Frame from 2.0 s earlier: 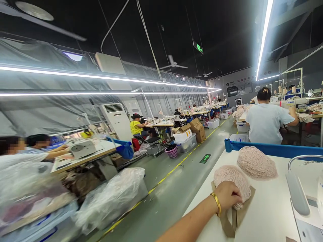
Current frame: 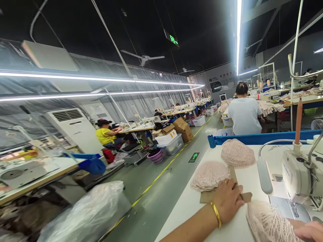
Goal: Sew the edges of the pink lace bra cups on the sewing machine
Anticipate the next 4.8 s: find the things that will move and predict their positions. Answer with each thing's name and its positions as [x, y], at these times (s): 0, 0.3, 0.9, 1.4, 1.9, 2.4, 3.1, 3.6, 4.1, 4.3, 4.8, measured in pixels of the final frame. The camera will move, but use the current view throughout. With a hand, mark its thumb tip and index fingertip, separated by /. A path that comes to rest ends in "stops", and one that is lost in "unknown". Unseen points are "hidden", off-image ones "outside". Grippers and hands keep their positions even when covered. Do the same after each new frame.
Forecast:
pink lace bra cup: hidden [280, 232] outside outside outside outside [301, 241] [302, 241] outside outside outside
left hand: [246, 206]/[245, 192] [264, 217]/[264, 210] [295, 240]/[287, 232] [289, 232]/[287, 226] [296, 235]/[288, 227] [297, 235]/[296, 233] [299, 240]/[291, 234] [304, 239]/[298, 234] outside [299, 229]/[294, 223] [300, 227]/[298, 231]

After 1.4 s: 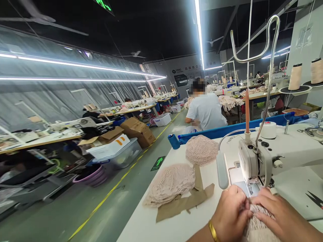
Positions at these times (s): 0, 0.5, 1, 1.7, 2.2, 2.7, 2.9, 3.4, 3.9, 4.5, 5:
pink lace bra cup: [259, 225] [258, 222] [259, 223] [256, 221] [257, 221] [258, 225] [262, 223] [262, 217] [260, 211] [259, 205] [262, 205]
left hand: [248, 216]/[246, 211] [253, 216]/[247, 212] [253, 217]/[252, 216] [254, 220]/[249, 218] [258, 218]/[254, 216] [267, 236]/[254, 234] [255, 208]/[251, 205] [255, 207]/[254, 211] [258, 208]/[251, 203] [257, 215]/[251, 205] [246, 205]/[249, 206]
right hand: [257, 213]/[252, 210] [259, 210]/[261, 217] [261, 212]/[261, 220] [262, 216]/[259, 221] [261, 213]/[262, 222] unknown

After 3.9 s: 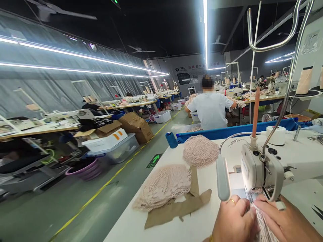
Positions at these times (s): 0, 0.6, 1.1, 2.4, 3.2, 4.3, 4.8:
pink lace bra cup: [261, 225] [260, 217] [264, 218] [259, 207] [257, 212] [253, 201] [254, 206]
left hand: [258, 221]/[251, 215] [257, 228]/[250, 216] [246, 216]/[249, 218] [252, 214]/[252, 220] outside [254, 209]/[256, 214] outside/[254, 237]
right hand: [265, 211]/[253, 205] [266, 221]/[257, 209] [274, 215]/[261, 208] [272, 208]/[260, 205] outside [269, 212]/[258, 211] [275, 232]/[267, 238]

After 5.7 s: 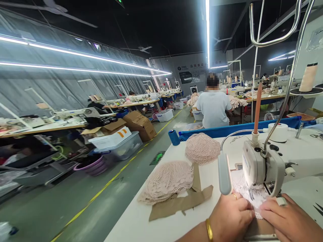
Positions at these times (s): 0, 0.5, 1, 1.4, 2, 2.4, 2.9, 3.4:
pink lace bra cup: [254, 196] [250, 189] [254, 214] [259, 221] [259, 218] [258, 217] [256, 208] [253, 194]
left hand: [254, 216]/[252, 217] [249, 203]/[249, 206] [258, 232]/[247, 223] [248, 224]/[251, 222] [256, 235]/[247, 225] [253, 220]/[248, 213] [258, 238]/[251, 225] [254, 222]/[252, 221]
right hand: [279, 221]/[262, 220] [278, 210]/[257, 201] [268, 220]/[256, 216] [274, 216]/[260, 215] [278, 219]/[269, 226] [279, 212]/[260, 205] [275, 223]/[263, 223] [276, 220]/[259, 216]

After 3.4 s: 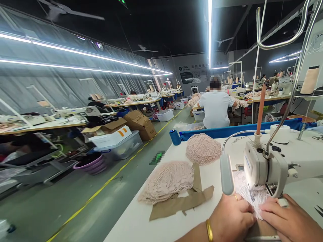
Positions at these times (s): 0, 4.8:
left hand: [255, 223]/[253, 222] [258, 214]/[257, 219]

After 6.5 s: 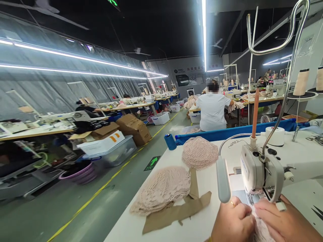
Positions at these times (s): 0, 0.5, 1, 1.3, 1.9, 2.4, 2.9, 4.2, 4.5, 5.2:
pink lace bra cup: [261, 227] [262, 224] [261, 224] [261, 221] [260, 211] [259, 216] [259, 207] [252, 200] [243, 194] [250, 210]
left hand: [253, 215]/[250, 222] [254, 211]/[248, 215] [255, 218]/[253, 220] [250, 232]/[254, 224] [258, 226]/[256, 229] [263, 239]/[255, 232] [255, 222]/[251, 224] [242, 197]/[247, 192] [246, 222]/[235, 216] outside/[250, 236]
right hand: [270, 219]/[259, 217] [269, 212]/[256, 210] unknown

